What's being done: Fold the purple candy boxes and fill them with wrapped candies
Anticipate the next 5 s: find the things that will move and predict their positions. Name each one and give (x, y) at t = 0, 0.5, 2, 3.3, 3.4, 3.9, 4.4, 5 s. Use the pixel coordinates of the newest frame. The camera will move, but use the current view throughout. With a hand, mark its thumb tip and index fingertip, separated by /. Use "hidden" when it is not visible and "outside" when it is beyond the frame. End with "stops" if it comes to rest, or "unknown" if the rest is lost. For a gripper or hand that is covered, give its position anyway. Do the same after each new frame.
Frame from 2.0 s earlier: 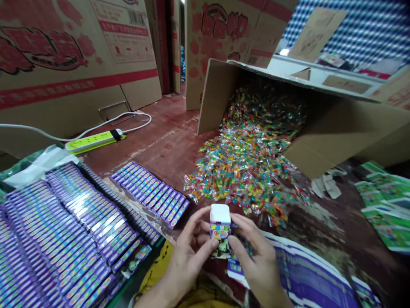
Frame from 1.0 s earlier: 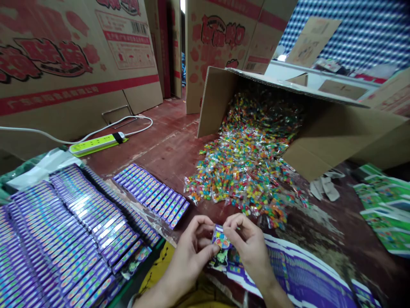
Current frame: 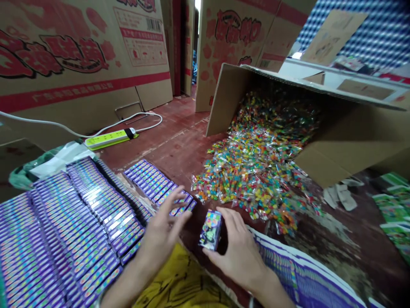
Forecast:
purple candy box: (211, 230) (189, 220) (167, 198) stops
purple candy box: hidden hidden hidden (240, 238) (238, 249) (231, 236) (232, 249) (236, 236)
row of purple candy boxes: (158, 187) (160, 192) (142, 176) stops
left hand: (189, 214)/(185, 194) (138, 172)/(137, 166) (125, 200)/(124, 192) (247, 255)/(255, 239) (245, 259)/(253, 257) (232, 233)/(228, 223) (234, 247)/(233, 229) (238, 235)/(231, 221)
right hand: (209, 248)/(216, 211) (178, 232)/(195, 195) (205, 198)/(208, 186) (247, 251)/(241, 234) (244, 262)/(242, 253) (237, 235)/(235, 229) (241, 234)/(239, 235) (241, 224)/(245, 227)

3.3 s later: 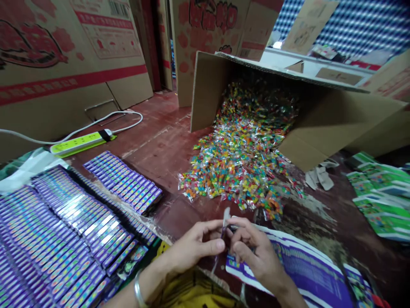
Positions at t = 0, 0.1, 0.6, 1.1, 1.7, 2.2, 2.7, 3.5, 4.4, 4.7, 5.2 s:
purple candy box: (225, 231) (223, 242) (218, 230) (219, 244) (223, 234) (218, 250) (209, 258) (185, 227) (212, 245) (213, 242) (213, 239)
left hand: (231, 248)/(239, 231) (228, 253)/(238, 248) (218, 227)/(215, 218) (221, 241)/(220, 223) (225, 227)/(219, 215) (219, 246)/(221, 222) (209, 243)/(199, 234) (179, 235)/(183, 227) (212, 246)/(210, 227) (214, 240)/(206, 222) (213, 242)/(210, 218)
right hand: (233, 243)/(227, 227) (230, 254)/(229, 245) (223, 228)/(222, 222) (228, 226)/(226, 228) (228, 217)/(232, 219) (226, 223)/(230, 235) (215, 279)/(208, 225) (210, 199)/(209, 202) (219, 229)/(216, 232) (220, 223)/(223, 217) (214, 221)/(218, 222)

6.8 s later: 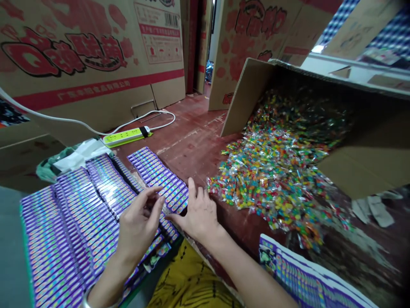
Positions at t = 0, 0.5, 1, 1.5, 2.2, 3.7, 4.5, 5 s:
purple candy box: hidden (270, 264) (277, 265) (261, 259) (248, 245) (238, 261) (219, 232) (238, 239)
wrapped candy packet: hidden hidden hidden hidden hidden hidden (246, 211) (252, 223)
left hand: (165, 200)/(162, 191) (259, 289)/(260, 247) (278, 295)/(266, 241) (271, 281)/(277, 260) (247, 248)/(237, 219) (242, 254)/(236, 241) (217, 241)/(216, 234) (235, 252)/(236, 246)
right hand: (166, 217)/(191, 179) (278, 232)/(272, 233) (286, 235)/(287, 247) (265, 275)/(262, 261) (255, 244)/(257, 227) (247, 248)/(243, 239) (247, 213)/(248, 212) (255, 215)/(260, 217)

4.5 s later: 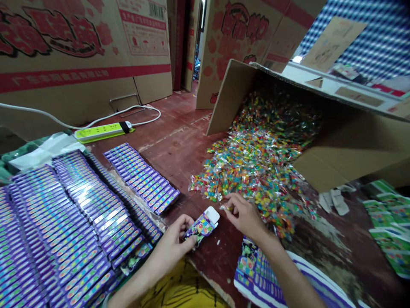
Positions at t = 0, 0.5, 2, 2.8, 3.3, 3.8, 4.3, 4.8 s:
purple candy box: (201, 228) (218, 233) (225, 246) (219, 246) (207, 230) (168, 213) (174, 206) (174, 206)
purple candy box: hidden hidden hidden hidden hidden hidden (249, 258) (255, 252)
wrapped candy packet: (227, 207) (231, 217) hidden hidden hidden hidden hidden hidden
left hand: (198, 237)/(197, 230) (214, 246)/(215, 240) (229, 248)/(226, 231) (219, 246)/(218, 223) (195, 225)/(191, 204) (147, 201)/(147, 191) (236, 282)/(230, 254) (252, 283)/(245, 241)
right hand: (228, 208)/(228, 208) (233, 209)/(238, 211) (234, 232)/(234, 234) (226, 225)/(227, 233) (203, 247)/(211, 206) (154, 223)/(178, 179) (252, 220)/(249, 227) (261, 229)/(264, 239)

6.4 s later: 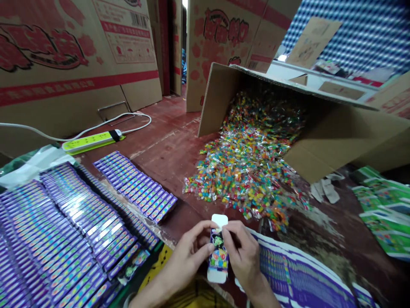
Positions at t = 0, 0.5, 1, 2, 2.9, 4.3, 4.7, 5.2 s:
purple candy box: (219, 251) (215, 250) (216, 251) (206, 234) (218, 236) (219, 245) (219, 244) (207, 239)
wrapped candy packet: hidden hidden hidden (252, 208) (226, 216) hidden hidden hidden
left hand: (218, 247)/(219, 228) (214, 245)/(208, 233) (214, 245)/(213, 222) (207, 242)/(210, 227) (214, 246)/(221, 229) (219, 248)/(211, 224) (214, 252)/(211, 220) (203, 237)/(202, 216)
right hand: (226, 232)/(223, 233) (218, 228)/(223, 231) (220, 227)/(223, 235) (252, 207)/(253, 209) (231, 213)/(230, 220) (224, 228)/(227, 227) (219, 223)/(225, 228) (211, 260)/(211, 215)

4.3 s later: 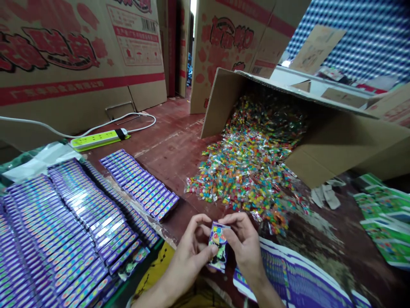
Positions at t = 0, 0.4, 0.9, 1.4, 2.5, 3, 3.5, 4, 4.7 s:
purple candy box: (218, 245) (219, 243) (207, 239) (171, 218) (171, 213) stops
purple candy box: hidden hidden hidden (240, 248) hidden hidden (235, 272) (229, 245) (225, 255)
left hand: (219, 246)/(212, 223) (213, 250)/(211, 220) (203, 235)/(203, 215) (143, 210)/(140, 197) unknown
right hand: (224, 227)/(227, 227) (219, 222)/(225, 227) (211, 259)/(211, 214) (157, 229)/(177, 187) unknown

